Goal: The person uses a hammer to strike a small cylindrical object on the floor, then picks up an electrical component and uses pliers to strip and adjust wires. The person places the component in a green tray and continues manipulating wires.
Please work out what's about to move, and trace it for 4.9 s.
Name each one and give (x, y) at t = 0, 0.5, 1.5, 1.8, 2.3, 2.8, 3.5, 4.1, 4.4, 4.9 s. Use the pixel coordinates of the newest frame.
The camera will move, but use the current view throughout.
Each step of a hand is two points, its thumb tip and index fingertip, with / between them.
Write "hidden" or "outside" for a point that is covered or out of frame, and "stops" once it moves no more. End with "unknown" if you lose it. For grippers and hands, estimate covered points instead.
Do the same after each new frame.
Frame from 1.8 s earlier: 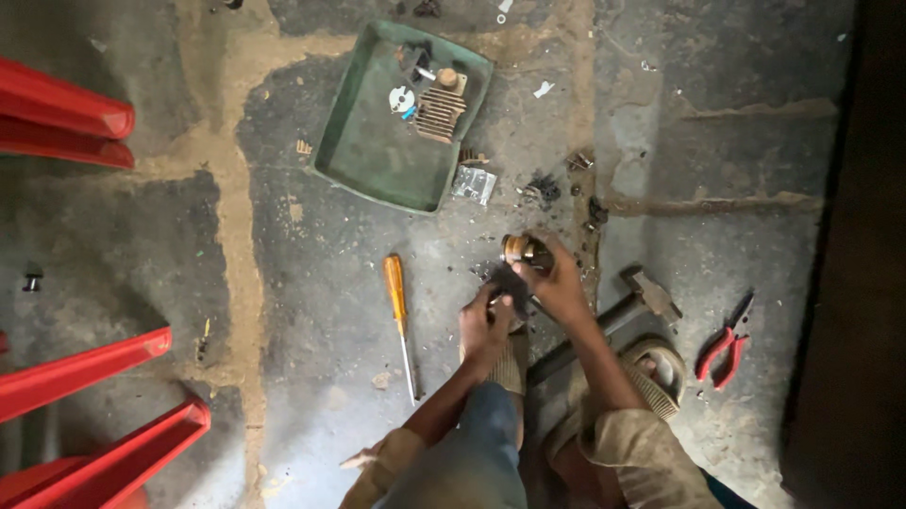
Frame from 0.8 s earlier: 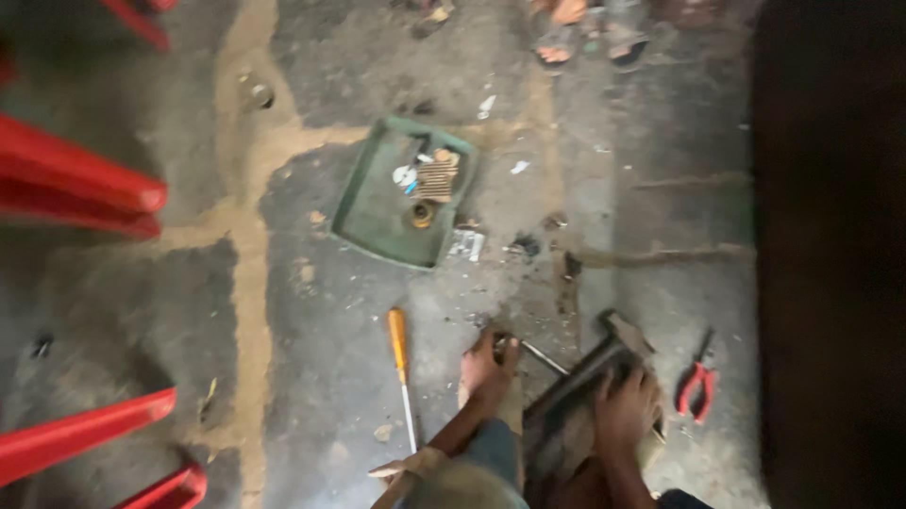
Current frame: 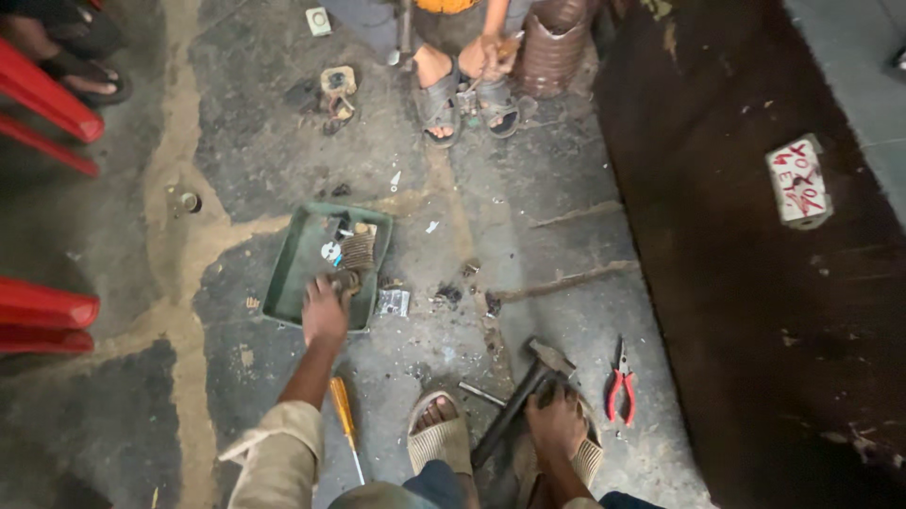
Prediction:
grey metal cylindrical casing: (341, 281) (301, 270) stops
dark-handled hammer: (520, 397) (520, 397) (520, 397) (520, 397) (512, 395) (530, 377) (570, 303) (610, 302) stops
thin metal rod: (484, 394) (484, 394) (484, 394) (484, 394) (484, 394) (484, 394) (538, 308) (561, 312) stops
left hand: (355, 289)/(322, 272) (407, 419)/(384, 383) (389, 267)/(395, 265) (435, 229)/(411, 184) outside/(544, 503) outside/(543, 465) (558, 500)/(546, 464) (539, 490)/(524, 444) (487, 480)/(470, 442) (488, 479)/(469, 430)
right hand: (533, 396)/(559, 385) (527, 391)/(553, 378) (529, 384)/(539, 371) (524, 373)/(540, 359) (514, 370)/(531, 355) (491, 383)/(503, 365) (553, 278)/(552, 264) (544, 334)/(566, 312) (532, 329)/(546, 315) (518, 309)/(498, 318)

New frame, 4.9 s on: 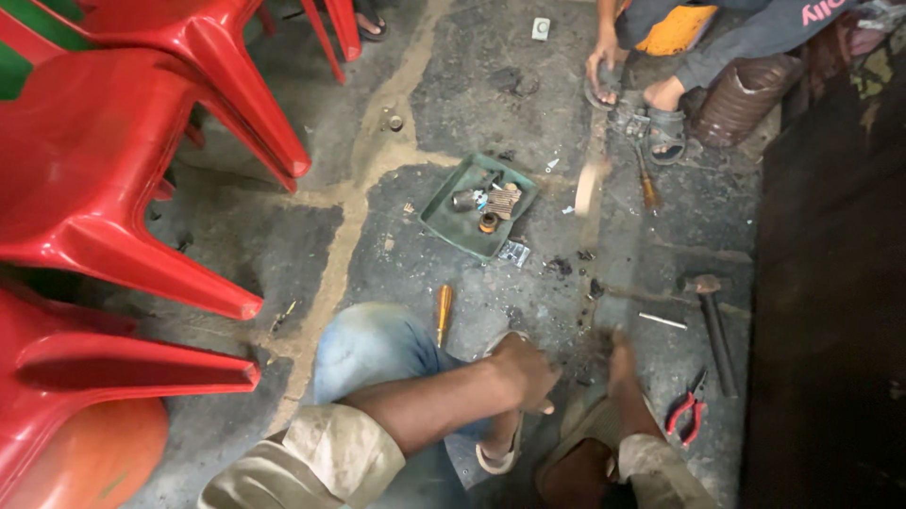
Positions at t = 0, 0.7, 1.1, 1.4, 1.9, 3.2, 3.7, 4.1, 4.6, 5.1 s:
left hand: (547, 417)/(542, 378) (543, 428)/(543, 389) (550, 427)/(551, 379) (547, 421)/(545, 383) (544, 420)/(542, 383) (532, 426)/(532, 390) (554, 407)/(556, 364) (540, 357)/(537, 344) (517, 318)/(504, 304) (500, 338)/(497, 327)
right hand: (618, 312)/(594, 315) (539, 404)/(543, 384) (530, 400)/(535, 383) (519, 424)/(519, 395) (571, 336)/(605, 313) (552, 384)/(577, 354) (538, 383)/(543, 356) (615, 364)/(642, 367) (548, 373)/(570, 348) (536, 377)/(541, 367)

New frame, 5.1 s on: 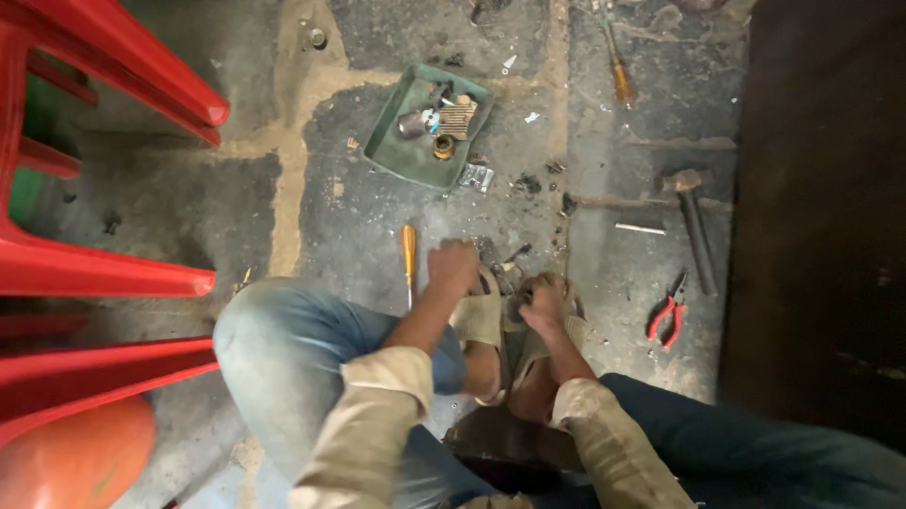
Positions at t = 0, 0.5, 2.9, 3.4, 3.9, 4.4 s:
beige finned electrical component with wires: hidden (555, 258) (539, 216) (549, 235) (561, 245) (554, 270)
large red-handled combination pliers: hidden hidden hidden (698, 283) (649, 274) (630, 291)
left hand: (473, 267)/(469, 256) (571, 284)/(558, 245) (545, 229)/(537, 199) (558, 244)/(552, 218) (569, 256)/(560, 229) (567, 277)/(555, 252)
right hand: (515, 299)/(520, 288) (577, 232)/(568, 228) unknown

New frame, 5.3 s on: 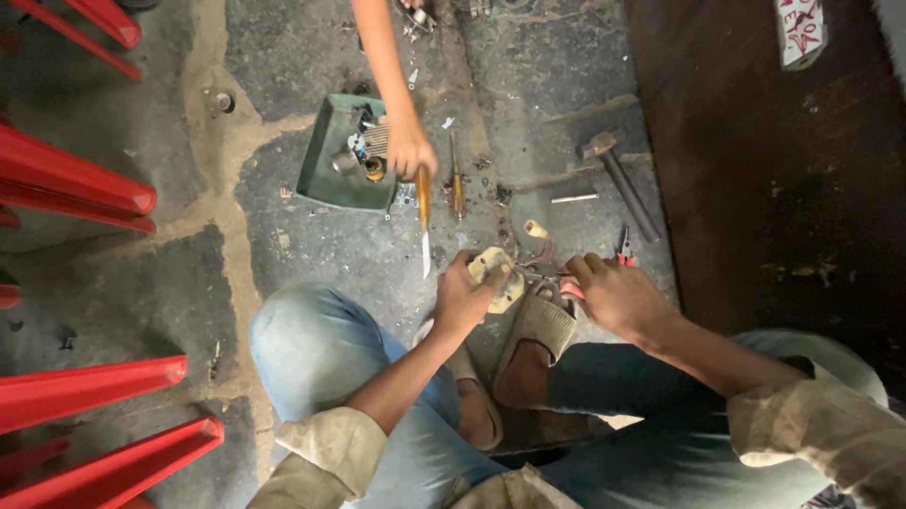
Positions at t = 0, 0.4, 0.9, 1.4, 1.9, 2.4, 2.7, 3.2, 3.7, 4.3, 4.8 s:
beige finned electrical component with wires: (495, 279) (491, 264) (481, 255) (486, 263) (485, 270) (483, 273) (483, 273) (483, 267) (471, 252) (479, 268) (479, 293)
large red-handled combination pliers: (566, 283) (563, 266) (572, 250) (565, 264) (563, 272) (560, 275) (559, 278) (563, 272) (562, 258) (556, 267) (555, 294)
left hand: (506, 267)/(492, 264) (501, 256)/(487, 243) (487, 253)/(472, 229) (495, 263)/(479, 233) (494, 265)/(479, 242) (493, 268)/(479, 244) (490, 269)/(475, 246) (493, 260)/(483, 240) (484, 261)/(469, 230) (463, 287)/(487, 247) (489, 309)/(490, 274)
right hand: (566, 295)/(576, 269) (570, 285)/(583, 261) (576, 275)/(572, 235) (573, 284)/(569, 246) (573, 293)/(566, 260) (566, 296)/(558, 266) (566, 299)/(563, 270) (573, 278)/(576, 259) (569, 278)/(570, 242) (571, 285)/(571, 261) (572, 309)/(555, 279)

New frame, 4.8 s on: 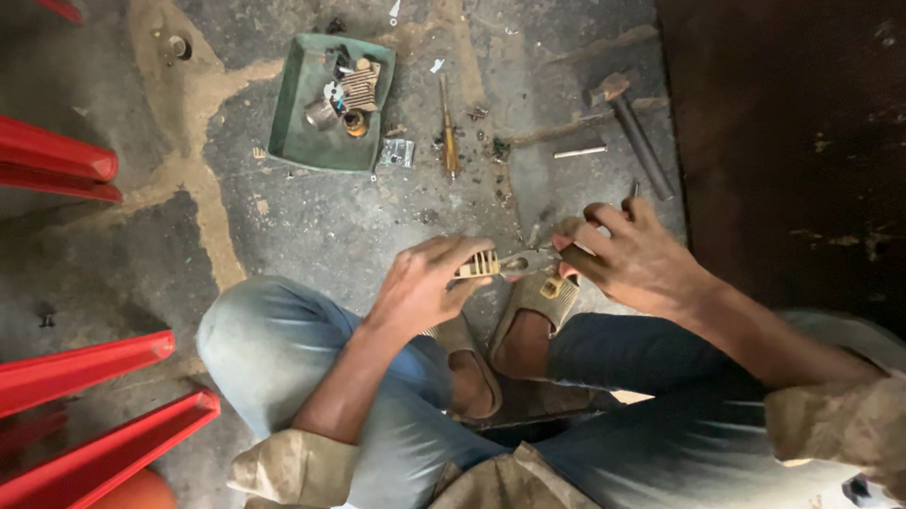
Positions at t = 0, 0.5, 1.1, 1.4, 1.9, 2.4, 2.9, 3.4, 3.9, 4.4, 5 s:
beige finned electrical component with wires: (473, 263) (471, 272) (473, 309) (474, 317) (467, 328) (465, 312) (477, 299) (419, 235) (437, 217) (468, 222) (459, 221)
large red-handled combination pliers: (558, 260) (556, 269) (564, 269) (570, 268) (564, 299) (559, 311) (570, 315) (561, 321) (559, 257) (564, 241) (567, 236)
left hand: (484, 280)/(485, 243) (494, 292)/(485, 256) (484, 266)/(497, 275) (491, 265)/(511, 286) (497, 292)/(498, 296) (496, 290)/(488, 273) (492, 286)/(493, 264) (415, 196)/(414, 204) (420, 196)/(418, 184) (496, 249)/(467, 194) (481, 237)/(464, 201)
right hand: (576, 277)/(558, 245) (570, 285)/(567, 259) (594, 282)/(572, 258) (580, 274)/(583, 262) (580, 306)/(569, 294) (560, 335)/(562, 323) (577, 353)/(577, 347) (581, 319)/(570, 313) (578, 290)/(563, 240) (580, 267)/(577, 225) (575, 266)/(576, 223)

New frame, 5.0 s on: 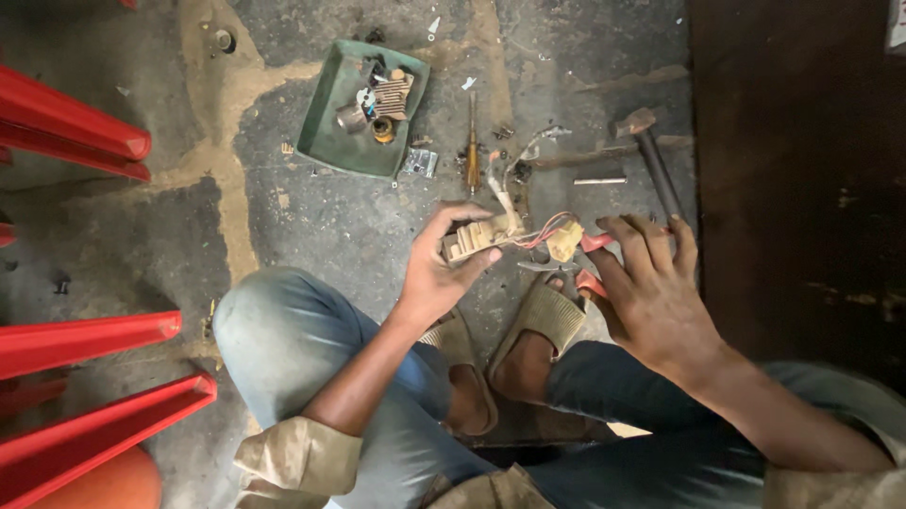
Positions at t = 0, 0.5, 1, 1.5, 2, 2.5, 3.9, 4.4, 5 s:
beige finned electrical component with wires: (478, 236) (474, 239) (473, 261) (483, 259) (500, 268) (480, 231) (487, 301) (496, 315) (536, 305)
large red-handled combination pliers: (583, 263) (587, 260) (603, 247) (587, 276) (580, 267) (607, 246) (581, 305) (573, 294) (591, 271)
left hand: (498, 255)/(486, 218) (496, 257)/(478, 220) (472, 278)/(487, 238) (497, 281)/(501, 235) (513, 259)/(507, 232) (493, 252)/(487, 215) (503, 306)/(504, 281) (487, 267)/(500, 275) (518, 265)/(544, 275)
right hand: (588, 294)/(593, 251) (596, 294)/(603, 251) (639, 297)/(618, 247) (608, 314)/(581, 274) (607, 285)/(595, 260) (640, 270)/(638, 248) (595, 327)/(592, 310) (585, 317)/(581, 291) (594, 282)/(607, 268)

